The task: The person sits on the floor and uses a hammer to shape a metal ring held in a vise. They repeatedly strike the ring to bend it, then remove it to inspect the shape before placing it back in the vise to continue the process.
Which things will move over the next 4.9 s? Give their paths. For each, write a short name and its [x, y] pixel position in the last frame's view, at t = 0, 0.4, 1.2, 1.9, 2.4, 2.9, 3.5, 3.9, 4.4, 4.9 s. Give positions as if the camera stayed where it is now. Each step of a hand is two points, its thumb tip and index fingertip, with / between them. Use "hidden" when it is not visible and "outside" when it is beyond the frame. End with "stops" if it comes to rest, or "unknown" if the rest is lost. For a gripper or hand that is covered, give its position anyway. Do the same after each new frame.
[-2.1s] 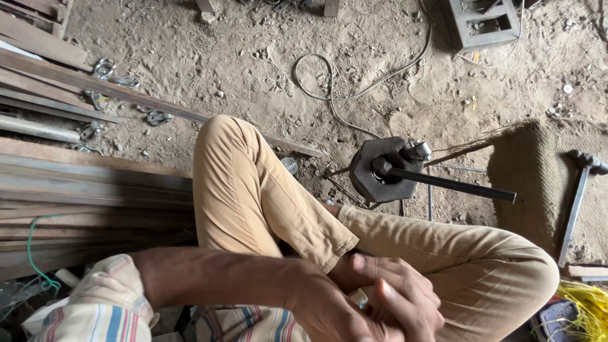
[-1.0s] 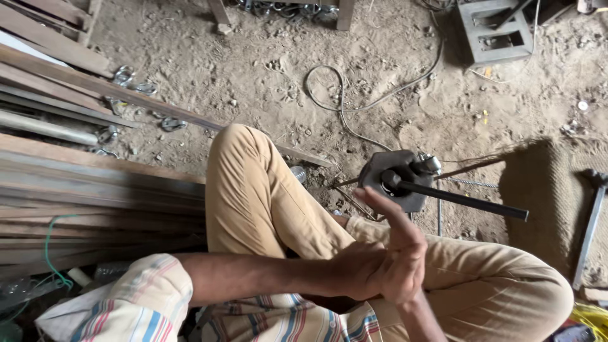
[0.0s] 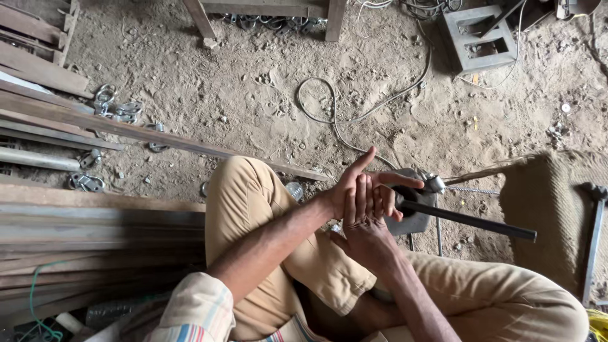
ball-peen hammer with black handle: [447, 216] [447, 216] [447, 216] [447, 216] [447, 216] [447, 216] [424, 214] [424, 211] [433, 198] [414, 205]
metal ring with flat strap bracket: [432, 183] [432, 183] [432, 183] [437, 171] [381, 180] [390, 182] [349, 148] [355, 153] [362, 154] [361, 153]
left hand: [366, 147]/[414, 183] [361, 144]/[403, 182] [333, 140]/[379, 158] [367, 156]/[380, 169] [375, 184]/[379, 167] [390, 177]/[382, 175] [354, 146]/[324, 123] [353, 157]/[343, 141] [358, 158]/[348, 142] [355, 161]/[349, 146]
right hand: [329, 236]/[354, 186] [329, 228]/[359, 183] [424, 181]/[442, 163] [438, 179]/[451, 170] [383, 198]/[387, 179] [389, 196]/[406, 165] [412, 217]/[428, 200] [413, 212]/[427, 210] [419, 195]/[438, 201] [404, 203]/[417, 198]

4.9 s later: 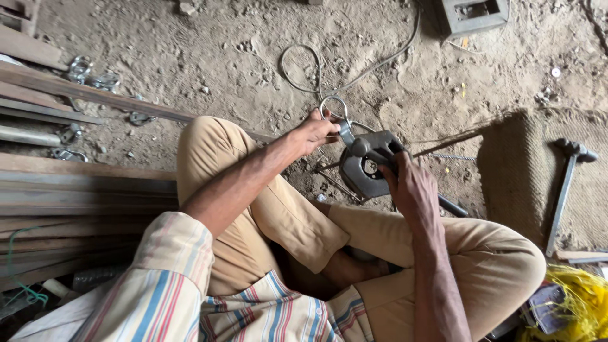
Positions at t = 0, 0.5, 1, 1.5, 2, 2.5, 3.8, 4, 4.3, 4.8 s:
ball-peen hammer with black handle: [389, 165] [387, 159] [393, 158] [394, 155] [394, 155] [390, 156] [376, 163] [370, 160] [376, 163] [378, 165]
left hand: [336, 130]/[331, 115] [338, 131]/[332, 117] [339, 131]/[333, 119] [339, 132]/[329, 118] [338, 135]/[331, 123] [338, 134]/[333, 125] [338, 118]/[340, 124] [337, 121]/[337, 125] stops
right hand: [382, 166]/[396, 161] [393, 163]/[396, 159] [397, 163]/[401, 159] [398, 160]/[398, 160] [396, 159]/[395, 158] [391, 162]/[390, 159] [379, 166]/[380, 167] [382, 165]/[385, 170] [386, 169]/[388, 173] [385, 170]/[385, 174]

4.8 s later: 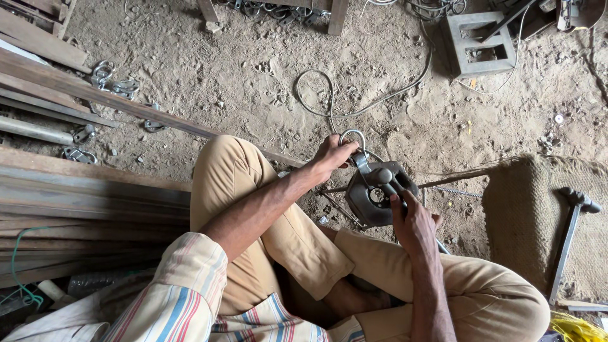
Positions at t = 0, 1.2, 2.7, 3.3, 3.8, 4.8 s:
right hand: [395, 195]/[394, 200] [395, 196]/[396, 195] [396, 197]/[396, 189] [397, 197]/[397, 187] [396, 196]/[397, 186] [397, 197]/[397, 194]

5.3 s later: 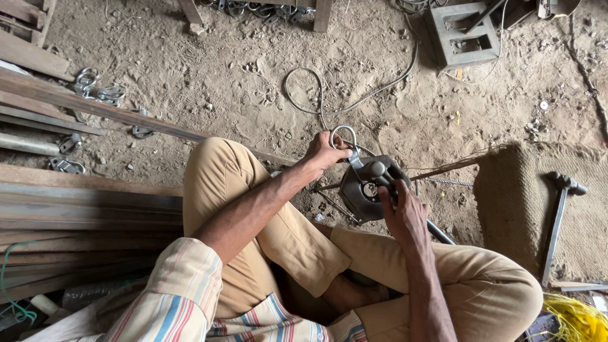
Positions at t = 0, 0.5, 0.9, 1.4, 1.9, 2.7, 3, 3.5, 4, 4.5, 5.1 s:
ball-peen hammer with black handle: [388, 184] [386, 184] [389, 179] [387, 178] [378, 179] stops
left hand: [348, 153]/[340, 146] [343, 148]/[336, 144] [337, 137]/[336, 139] [321, 122]/[328, 133] [323, 123]/[331, 137] [328, 123]/[331, 131] [328, 123]/[331, 132] [328, 123]/[330, 131] stops
right hand: [385, 190]/[391, 189] [382, 188]/[387, 185] [386, 184]/[394, 175] [386, 182]/[392, 177] [376, 184]/[381, 175] [373, 187]/[381, 179] stops

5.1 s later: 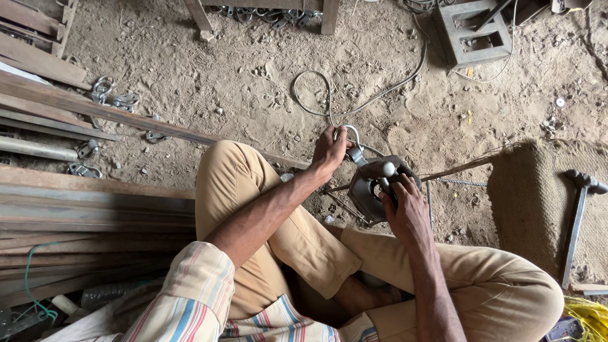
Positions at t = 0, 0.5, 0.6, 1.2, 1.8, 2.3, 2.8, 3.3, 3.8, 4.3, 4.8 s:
left hand: [342, 127]/[337, 130] [354, 148]/[347, 140] [352, 146]/[344, 136] [347, 128]/[347, 135] [344, 122]/[344, 144] [343, 120]/[346, 143] [350, 122]/[350, 144] [352, 123]/[351, 146] stops
right hand: [382, 193]/[391, 184] [382, 194]/[391, 184] [383, 194]/[391, 183] [383, 195]/[393, 179] [391, 188]/[397, 176] [386, 185]/[394, 170] [385, 184]/[392, 170] [396, 182]/[400, 171] [389, 182]/[395, 170] [383, 186]/[388, 172] [383, 188]/[386, 175]

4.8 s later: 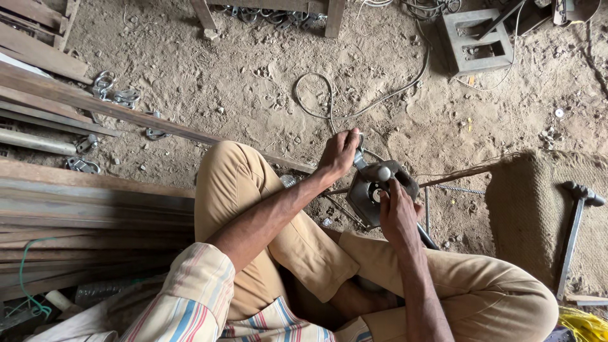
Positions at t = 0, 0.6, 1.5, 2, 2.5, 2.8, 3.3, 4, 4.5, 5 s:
left hand: [355, 131]/[356, 150] [357, 133]/[354, 151] [359, 134]/[357, 147] [359, 134]/[357, 138] stops

